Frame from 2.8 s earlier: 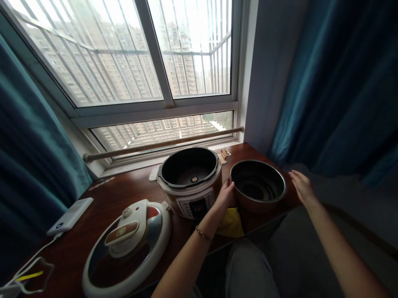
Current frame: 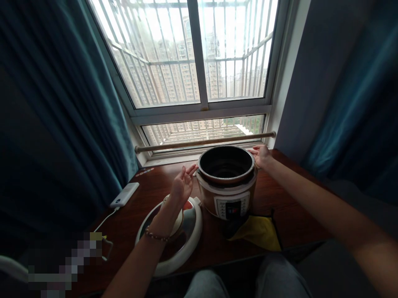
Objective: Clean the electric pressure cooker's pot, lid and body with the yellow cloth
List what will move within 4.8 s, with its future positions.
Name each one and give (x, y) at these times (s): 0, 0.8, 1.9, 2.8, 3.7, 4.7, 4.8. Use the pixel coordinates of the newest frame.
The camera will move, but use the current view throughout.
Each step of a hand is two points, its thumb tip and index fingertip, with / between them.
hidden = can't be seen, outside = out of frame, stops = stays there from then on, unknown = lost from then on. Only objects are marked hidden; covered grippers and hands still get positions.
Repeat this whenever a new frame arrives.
round pressure cooker lid: (173, 233) (169, 233) (155, 209) (231, 160) (229, 164) (225, 165) (225, 165)
left hand: (185, 166)/(197, 164) (181, 193)/(179, 186) (144, 188)/(136, 183) (239, 148)/(236, 141) (237, 151)/(232, 146) (186, 165)/(194, 170) (187, 167)/(197, 170)

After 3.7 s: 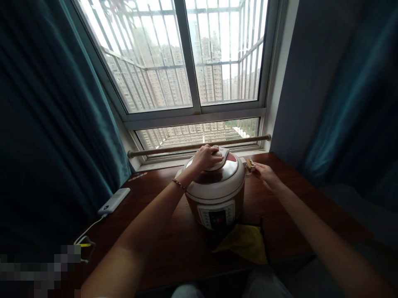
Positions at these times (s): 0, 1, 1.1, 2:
electric pressure cooker body: (216, 206) (214, 206) (214, 205) (256, 178)
left hand: (222, 158)/(219, 152) (170, 173)/(179, 178) (172, 174)/(181, 177) (224, 191)/(222, 184)
right hand: (252, 165)/(248, 163) (252, 161)/(247, 164) (252, 159)/(249, 162) (292, 156)/(293, 157)

